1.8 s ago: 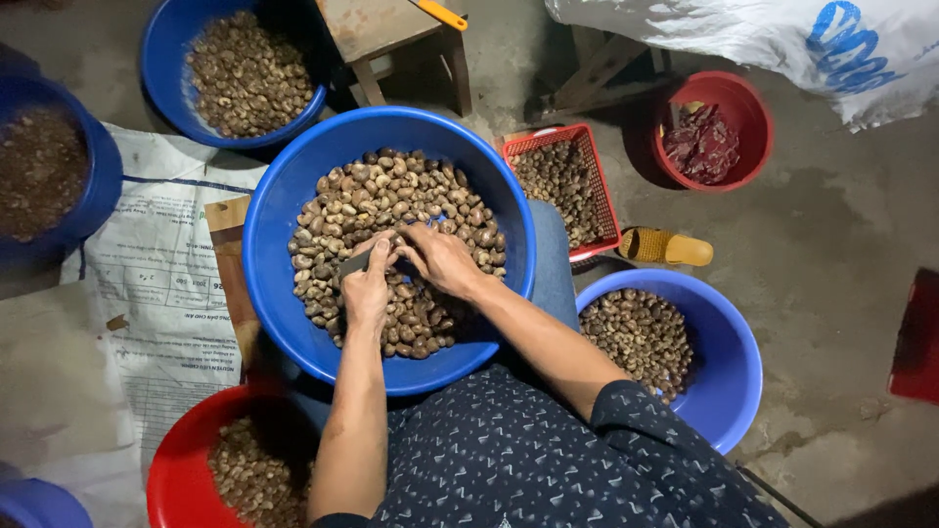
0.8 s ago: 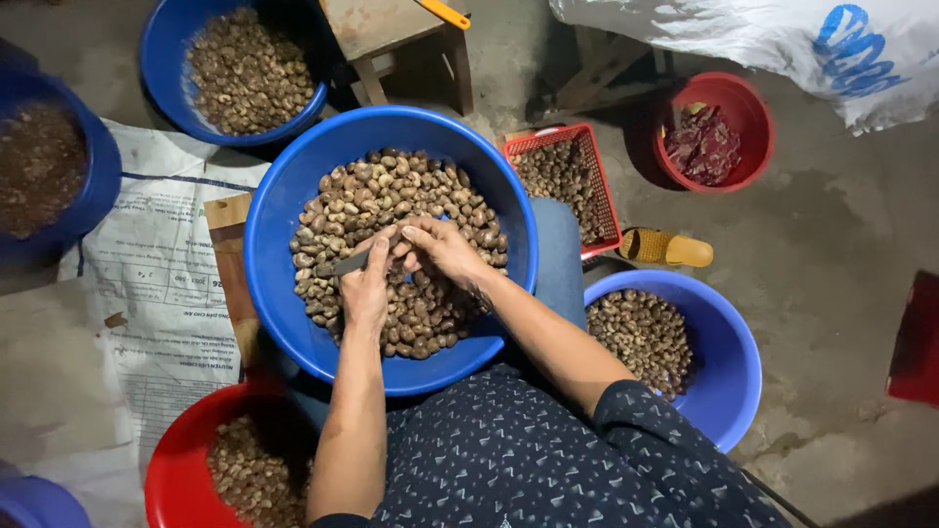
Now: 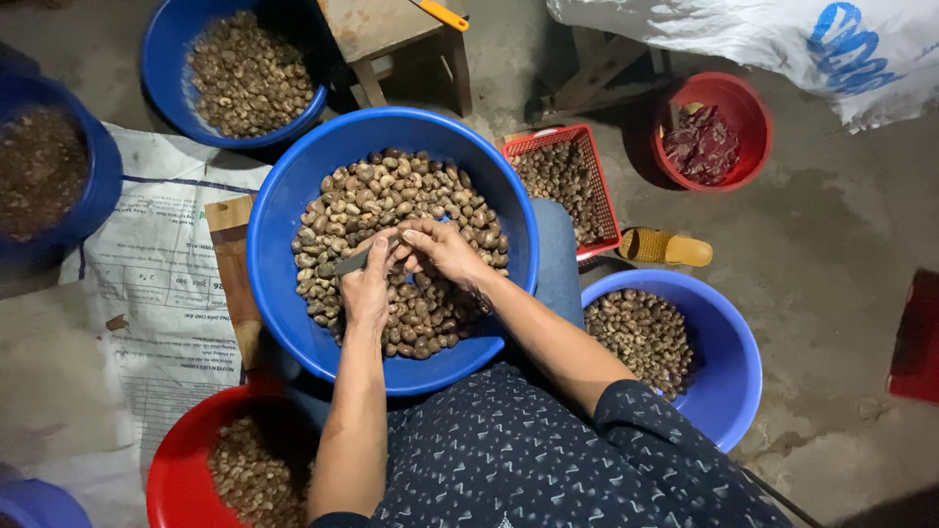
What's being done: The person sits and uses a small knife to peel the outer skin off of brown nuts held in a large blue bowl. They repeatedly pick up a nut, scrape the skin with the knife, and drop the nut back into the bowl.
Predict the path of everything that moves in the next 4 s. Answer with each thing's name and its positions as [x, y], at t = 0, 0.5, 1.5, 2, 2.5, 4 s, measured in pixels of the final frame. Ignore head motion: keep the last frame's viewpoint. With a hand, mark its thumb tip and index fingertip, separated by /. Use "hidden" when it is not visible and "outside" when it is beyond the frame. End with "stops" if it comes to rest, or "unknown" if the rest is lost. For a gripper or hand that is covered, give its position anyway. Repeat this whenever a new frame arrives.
right hand: [403, 233]/[396, 227] [406, 235]/[396, 228] [404, 237]/[395, 229] [574, 226]/[573, 214] [643, 320]/[655, 320] [407, 232]/[407, 227]

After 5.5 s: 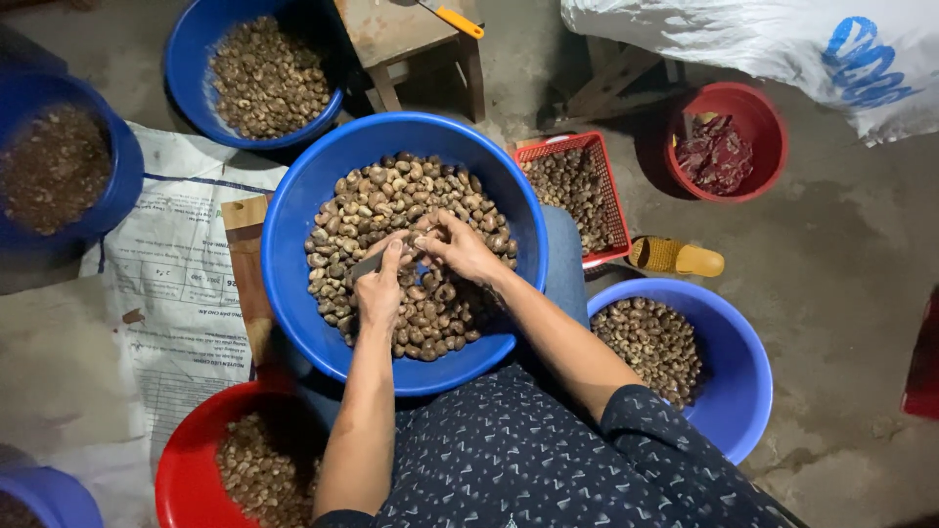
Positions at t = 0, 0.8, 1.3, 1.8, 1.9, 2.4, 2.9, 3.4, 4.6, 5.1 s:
right hand: [417, 242]/[417, 227] [418, 241]/[415, 222] [415, 246]/[415, 232] [417, 239]/[416, 222] [418, 237]/[417, 221] [446, 223]/[443, 200] [636, 299]/[644, 299] [644, 278]/[652, 273] [425, 240]/[421, 227] [418, 245]/[418, 229]

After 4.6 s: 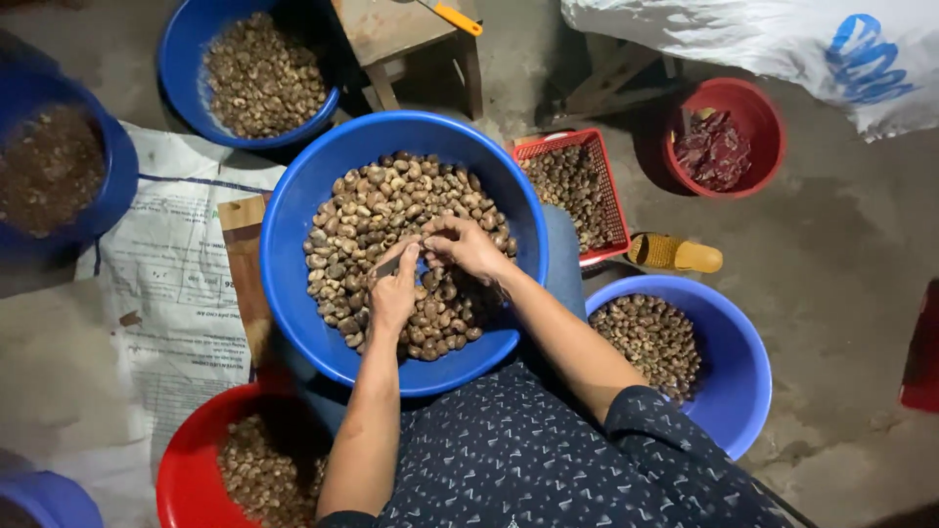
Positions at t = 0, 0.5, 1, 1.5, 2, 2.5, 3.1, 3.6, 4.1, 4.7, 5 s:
small dark knife: [390, 265] [382, 266] [377, 264] stops
left hand: [414, 243]/[418, 237] [408, 243]/[412, 236] [401, 245]/[406, 236] [401, 243]/[408, 234] [395, 240]/[402, 233] stops

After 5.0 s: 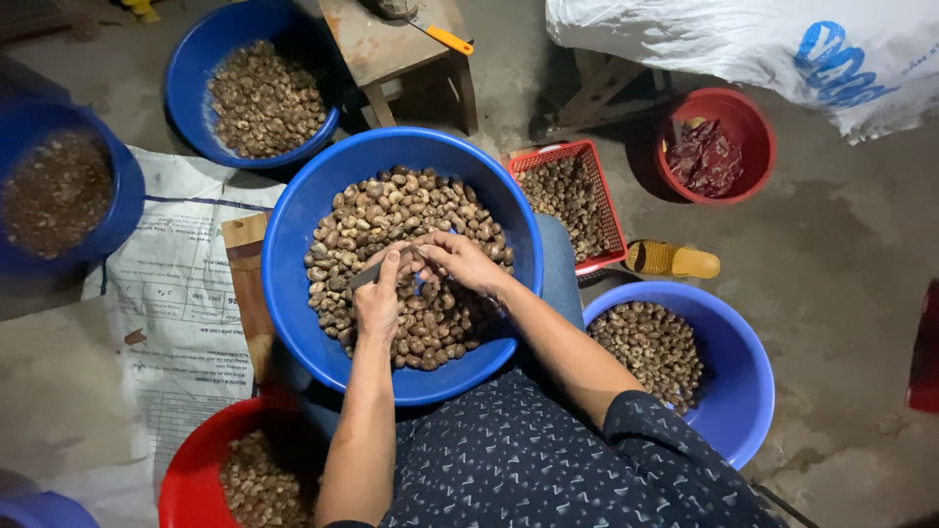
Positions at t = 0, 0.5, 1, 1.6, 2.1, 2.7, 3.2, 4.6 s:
small dark knife: [371, 274] [372, 273] [377, 274] [387, 268] [393, 270] [382, 272] stops
left hand: [392, 252]/[400, 242] [392, 251]/[397, 244] [395, 252]/[400, 249] [407, 250]/[409, 246] [412, 254]/[414, 248] [405, 249]/[411, 243] stops
right hand: [420, 249]/[410, 247] [475, 238]/[474, 222] [649, 322]/[653, 320] [463, 234]/[456, 211] [463, 225]/[463, 223] [422, 251]/[413, 244] [422, 248]/[414, 242] [422, 247]/[421, 238]

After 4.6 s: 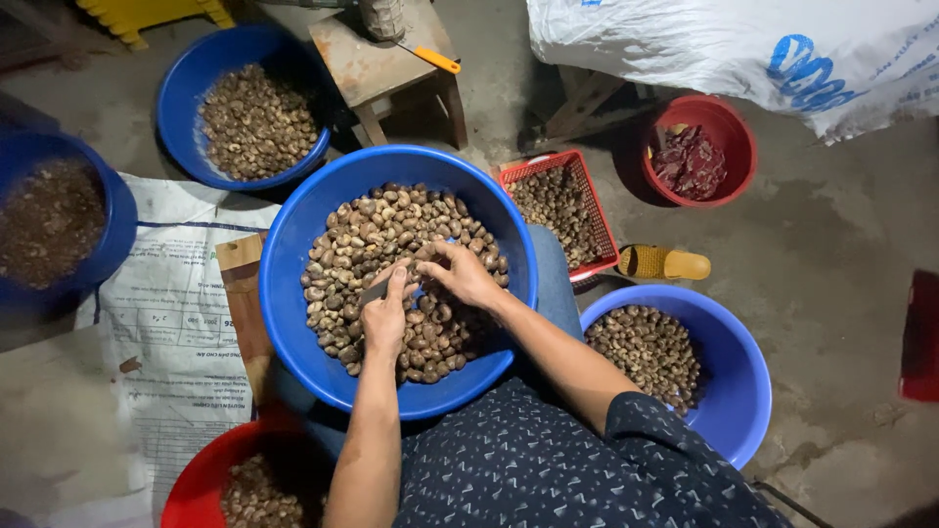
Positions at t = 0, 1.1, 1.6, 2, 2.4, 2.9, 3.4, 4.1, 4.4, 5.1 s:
small dark knife: [379, 290] [378, 291] [386, 289] [390, 292] [391, 290] [398, 290] [398, 290] [379, 288] [381, 289] [366, 292]
right hand: [419, 265]/[417, 256] [541, 241]/[543, 229] [668, 325]/[681, 323] [554, 250]/[548, 237] [443, 254]/[443, 237] [442, 253]/[438, 244] [444, 249]/[435, 244] [411, 256]/[411, 250] [412, 261]/[417, 257] [405, 265]/[399, 258]

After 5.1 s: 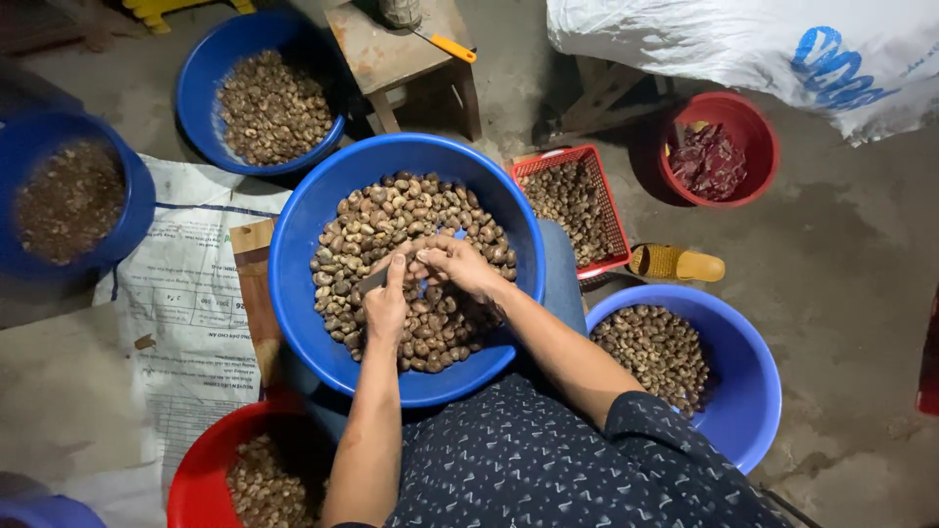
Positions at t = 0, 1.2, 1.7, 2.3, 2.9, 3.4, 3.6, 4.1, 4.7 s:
small dark knife: [377, 279] [376, 277] [370, 278] [380, 278] [377, 277] [401, 276] [399, 275] [404, 273] [396, 274]
brown nut: [415, 258] [413, 257] [414, 253] [418, 254] [428, 242] hidden hidden hidden hidden
left hand: [404, 253]/[408, 243] [404, 256]/[408, 244] [391, 254]/[402, 243] [404, 258]/[407, 251] [394, 255]/[398, 247] [420, 256]/[422, 251] [421, 260]/[424, 254] [418, 255]/[420, 251] [416, 252]/[420, 245]
right hand: [417, 253]/[411, 246] [416, 254]/[412, 249] [417, 250]/[412, 246] [421, 251]/[412, 240] [428, 240]/[425, 230] [626, 292]/[630, 292] [662, 333]/[677, 329] [474, 260]/[461, 237] [436, 255]/[436, 249]

